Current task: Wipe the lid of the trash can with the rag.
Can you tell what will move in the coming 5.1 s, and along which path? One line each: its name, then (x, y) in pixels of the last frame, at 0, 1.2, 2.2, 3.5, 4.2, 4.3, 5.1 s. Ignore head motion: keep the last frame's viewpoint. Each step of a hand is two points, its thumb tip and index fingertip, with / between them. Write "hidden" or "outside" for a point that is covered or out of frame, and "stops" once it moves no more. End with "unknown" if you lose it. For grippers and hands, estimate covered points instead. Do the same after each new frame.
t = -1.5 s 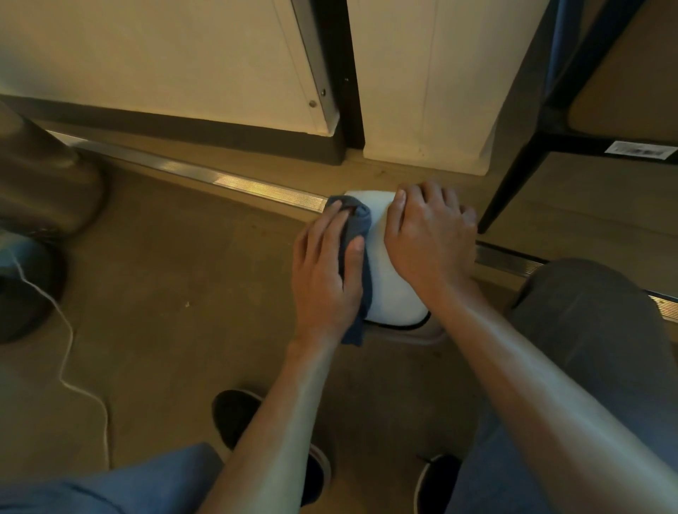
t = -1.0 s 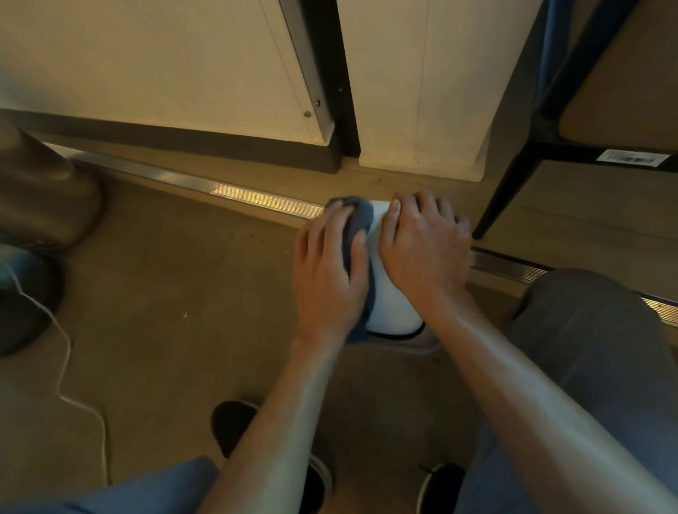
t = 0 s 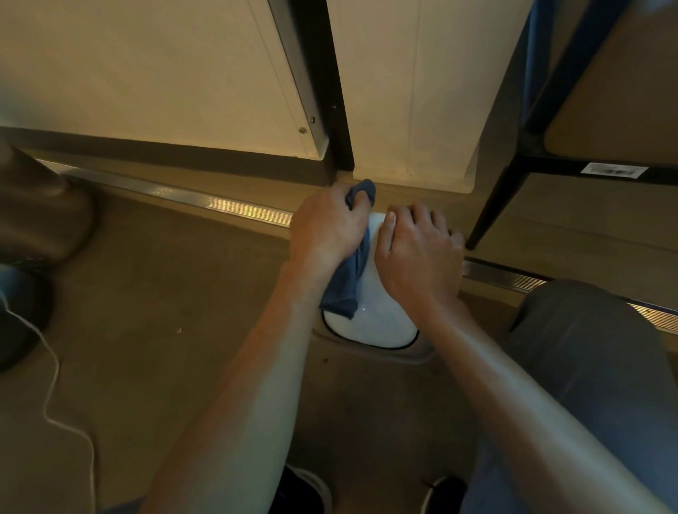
dark blue rag: (350, 260) (331, 264) (313, 300) (333, 262) (347, 261) (359, 255) (386, 263)
left hand: (363, 187)/(360, 201) (327, 196)/(341, 217) (306, 264)/(308, 265) (349, 216)/(359, 209) (370, 231)/(382, 213) (399, 212)/(404, 206) (434, 231)/(449, 216)
right hand: (395, 215)/(397, 221) (391, 222)/(394, 225) (392, 218)/(395, 219) (474, 213)/(446, 213) (445, 250)/(446, 235) (447, 251)/(448, 234) (453, 254)/(455, 240)

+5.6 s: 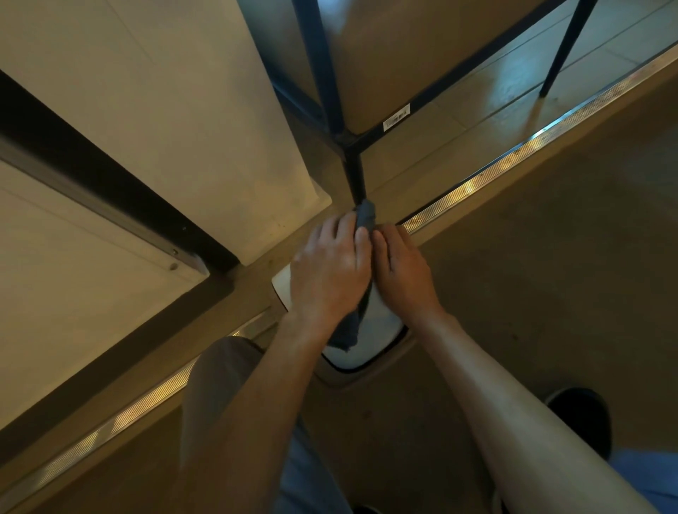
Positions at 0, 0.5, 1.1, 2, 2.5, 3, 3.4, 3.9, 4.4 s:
dark blue rag: (358, 281) (360, 279) (335, 275) (401, 294) (362, 261) (343, 257) (348, 261) (392, 275) (402, 291)
left hand: (359, 227)/(354, 218) (361, 211)/(359, 219) (286, 245)/(296, 239) (299, 253)/(308, 263) (299, 254)/(305, 257) (296, 252)/(304, 249) (293, 250)/(305, 248) (299, 252)/(309, 260) (300, 252)/(309, 262)
right hand: (376, 235)/(366, 238) (379, 231)/(368, 244) (317, 241)/(331, 217) (411, 277)/(399, 259) (364, 237)/(364, 221) (337, 226)/(342, 213) (342, 221)/(342, 209) (386, 232)/(372, 219) (410, 265)/(395, 258)

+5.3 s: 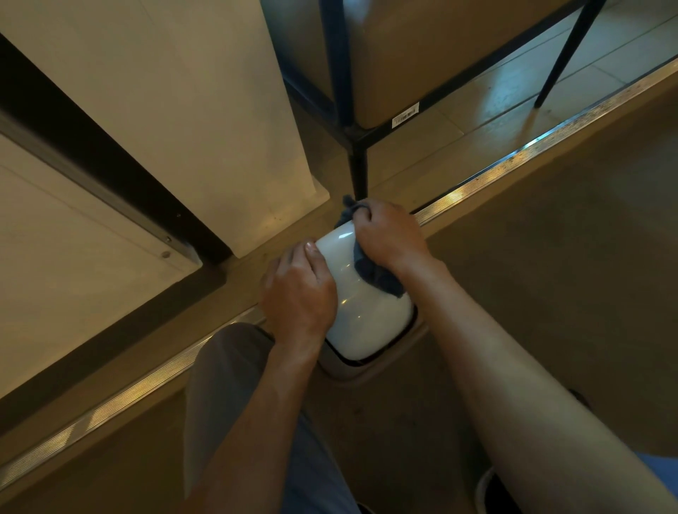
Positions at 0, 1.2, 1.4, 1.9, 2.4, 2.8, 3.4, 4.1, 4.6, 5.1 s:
dark blue rag: (369, 252) (410, 295) (401, 281) (409, 297) (381, 256) (427, 307) (452, 326) (423, 359) (440, 305) (428, 274)
right hand: (359, 208)/(349, 212) (423, 284)/(421, 266) (410, 237)/(395, 224) (423, 281)/(421, 261) (377, 223)/(363, 208) (431, 297)/(431, 274) (433, 295)/(434, 288) (426, 340)/(442, 338) (423, 276)/(427, 275) (404, 253)/(404, 248)

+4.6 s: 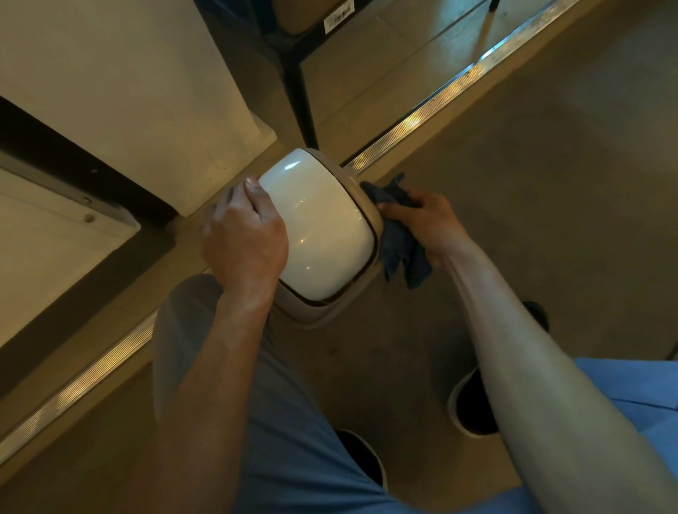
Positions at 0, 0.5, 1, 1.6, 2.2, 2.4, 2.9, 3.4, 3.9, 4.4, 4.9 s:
dark blue rag: (398, 233) (385, 204) (367, 185) (390, 211) (395, 217) (403, 245) (386, 203) (387, 206) (404, 286) (395, 215) (292, 180)
left hand: (251, 182)/(258, 186) (249, 182)/(252, 179) (247, 181)/(252, 178) (248, 181)/(255, 179) (253, 181)/(262, 186) (251, 180)/(263, 187) (253, 180)/(263, 186) (250, 179)/(262, 185) (254, 179)/(263, 187) (263, 184)/(259, 169) (209, 162)/(249, 146)
right hand: (378, 205)/(383, 204) (357, 184)/(358, 179) (337, 172)/(336, 166) (363, 189)/(364, 185) (365, 192)/(368, 191) (387, 214)/(389, 215) (359, 184)/(356, 181) (359, 185)/(357, 181) (401, 253)/(408, 248) (403, 187)/(405, 165) (301, 128)/(293, 115)

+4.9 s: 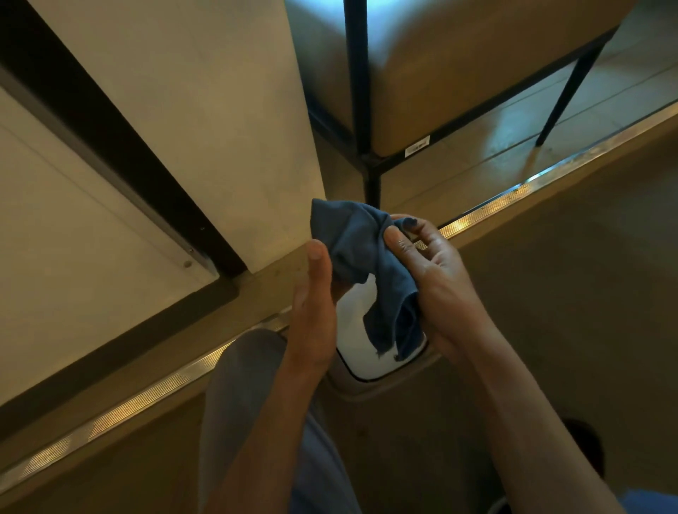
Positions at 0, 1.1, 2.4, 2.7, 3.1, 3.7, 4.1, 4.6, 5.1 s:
dark blue rag: (376, 265) (343, 246) (300, 264) (320, 364) (317, 327) (336, 337) (328, 284) (318, 306) (322, 312)
left hand: (329, 247)/(343, 233) (343, 235)/(346, 239) (295, 270)/(306, 270) (321, 363)/(301, 342) (337, 353)/(324, 317) (348, 365)/(338, 331) (340, 298)/(327, 271) (328, 301)/(313, 276) (328, 306)/(310, 282)
right hand: (393, 230)/(385, 218) (368, 260)/(361, 250) stops

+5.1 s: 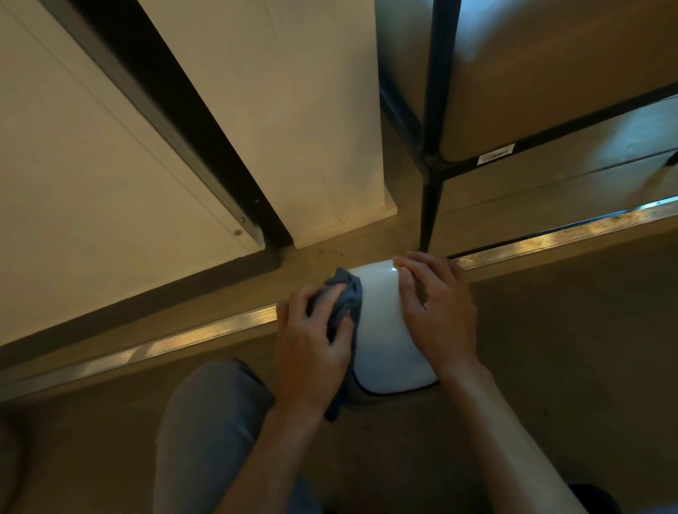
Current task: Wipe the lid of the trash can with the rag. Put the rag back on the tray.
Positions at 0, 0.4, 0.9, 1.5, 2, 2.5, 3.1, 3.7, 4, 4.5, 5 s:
dark blue rag: (341, 318) (344, 312) (351, 317) (345, 325) (360, 313) hidden hidden hidden hidden hidden hidden
left hand: (348, 315)/(337, 285) (363, 292)/(352, 249) (357, 284)/(338, 237) (336, 292)/(336, 274) (330, 256)/(335, 260) unknown
right hand: (405, 272)/(397, 260) (402, 266)/(393, 257) (374, 286)/(380, 268) (365, 290)/(357, 274) (384, 244)/(356, 281) unknown

